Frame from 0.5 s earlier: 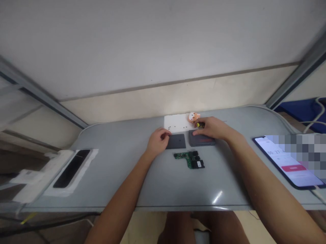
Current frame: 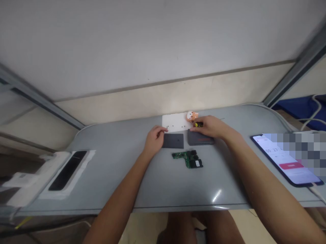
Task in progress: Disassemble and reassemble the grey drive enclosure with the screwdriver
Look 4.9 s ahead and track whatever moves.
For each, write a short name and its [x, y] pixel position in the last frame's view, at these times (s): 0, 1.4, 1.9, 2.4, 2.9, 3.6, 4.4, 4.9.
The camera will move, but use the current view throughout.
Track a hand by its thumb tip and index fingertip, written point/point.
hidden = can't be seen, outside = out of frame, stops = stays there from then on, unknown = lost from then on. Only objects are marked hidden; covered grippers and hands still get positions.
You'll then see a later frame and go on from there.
black and yellow screwdriver: [199, 125] [202, 170] [188, 136] [184, 138] [184, 138] [205, 116] [199, 119] [201, 120]
green circuit board: [190, 159] [188, 159] [177, 133] [174, 137] [174, 138] [178, 140] stops
left hand: [161, 132]/[168, 132] [159, 136]/[166, 133] [159, 136]/[165, 133] [160, 136]/[164, 136] [161, 137]/[164, 136] [178, 142]/[179, 131] [182, 148]/[183, 134] [181, 144]/[181, 132]
right hand: [191, 130]/[192, 128] [191, 177]/[189, 167] [183, 143]/[180, 139] [179, 144]/[176, 140] [179, 145]/[176, 140] [206, 104]/[197, 110] [204, 106]/[201, 118] [211, 104]/[204, 117]

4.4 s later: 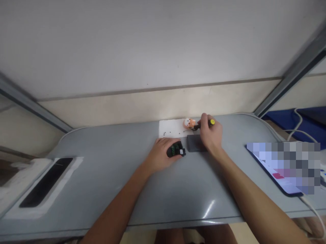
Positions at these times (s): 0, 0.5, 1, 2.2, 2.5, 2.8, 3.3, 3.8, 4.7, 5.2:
black and yellow screwdriver: [198, 127] [200, 128] [194, 131] [189, 135] [189, 135] [187, 135] [182, 127] [185, 131] stops
left hand: [180, 156]/[181, 142] [178, 152]/[179, 139] [173, 143]/[174, 143] [179, 156]/[181, 143] [179, 157]/[180, 143] [179, 157]/[180, 145] [180, 156]/[178, 150] stops
right hand: [204, 114]/[199, 126] [210, 113]/[203, 125] [201, 115]/[195, 129] [189, 121]/[191, 128] [188, 122]/[190, 129] [186, 123]/[188, 128] [174, 115]/[178, 124] [185, 114]/[187, 121] stops

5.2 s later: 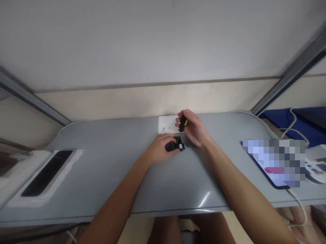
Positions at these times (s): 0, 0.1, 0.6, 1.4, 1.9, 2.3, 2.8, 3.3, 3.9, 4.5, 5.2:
black and yellow screwdriver: [182, 127] [183, 127] [183, 127] [187, 126] [187, 125] [187, 125] [188, 124] [185, 126] [184, 126] [188, 127] [188, 127]
right hand: [185, 111]/[185, 117] [184, 112]/[187, 118] [186, 109]/[185, 117] [188, 106]/[189, 118] [195, 104]/[185, 113] [190, 107]/[191, 117] [199, 102]/[189, 117] [192, 105]/[184, 114] [192, 105]/[183, 115] [193, 105]/[192, 118] [189, 106]/[189, 118]

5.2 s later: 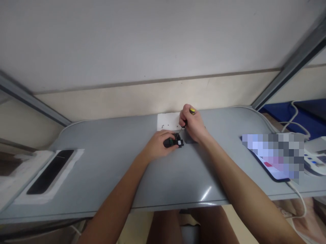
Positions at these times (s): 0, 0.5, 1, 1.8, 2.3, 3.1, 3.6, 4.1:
black and yellow screwdriver: [185, 123] [187, 116] [190, 114] [185, 117] [184, 118] [178, 121] [176, 122] [175, 123]
left hand: [178, 146]/[177, 142] [178, 145]/[177, 142] [167, 132]/[169, 133] [170, 134]/[170, 136] [170, 134]/[170, 136] [160, 132]/[163, 135] [162, 135]/[165, 137] [163, 135]/[165, 139]
right hand: [186, 102]/[186, 114] [193, 100]/[190, 111] [201, 100]/[195, 109] [196, 100]/[189, 111] [195, 100]/[189, 111] [184, 107]/[181, 115] [181, 109]/[179, 116] [179, 109]/[178, 117]

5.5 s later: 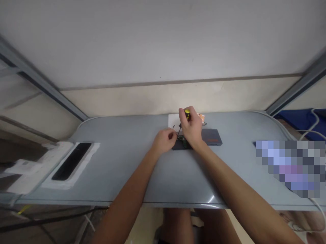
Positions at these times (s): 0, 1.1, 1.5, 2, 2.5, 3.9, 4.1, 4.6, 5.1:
right hand: [180, 109]/[184, 117] [191, 105]/[183, 112] [183, 109]/[182, 111] [186, 107]/[179, 112] [185, 105]/[181, 109] [193, 104]/[186, 110] [187, 105]/[186, 111] [188, 105]/[186, 113] [189, 105]/[188, 114]

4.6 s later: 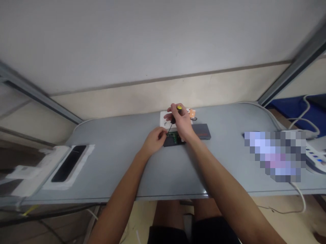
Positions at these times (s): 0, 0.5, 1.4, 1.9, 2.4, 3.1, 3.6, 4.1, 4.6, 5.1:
black and yellow screwdriver: [173, 121] [173, 120] [172, 121] [173, 118] [173, 121] [171, 119] [174, 118] [215, 103] [201, 128] [192, 137]
grey enclosure shell with red lettering: [199, 132] [199, 132] [199, 132] [199, 132] [199, 132] [199, 132] [199, 132] [199, 132] [200, 133] [185, 139]
left hand: [164, 134]/[168, 135] [165, 133]/[169, 134] [164, 133]/[168, 134] [164, 134]/[168, 134] [164, 133]/[168, 134] [164, 133]/[168, 134] [164, 134]/[168, 134] [167, 135]/[169, 131] [171, 149]/[171, 131] [172, 149]/[170, 130]
right hand: [172, 104]/[173, 111] [173, 104]/[175, 112] [170, 105]/[170, 113] [177, 102]/[168, 105] [174, 103]/[172, 111] [174, 102]/[168, 110] [173, 104]/[175, 108] [201, 98]/[199, 100] [196, 138]/[190, 130] [190, 148]/[183, 137]

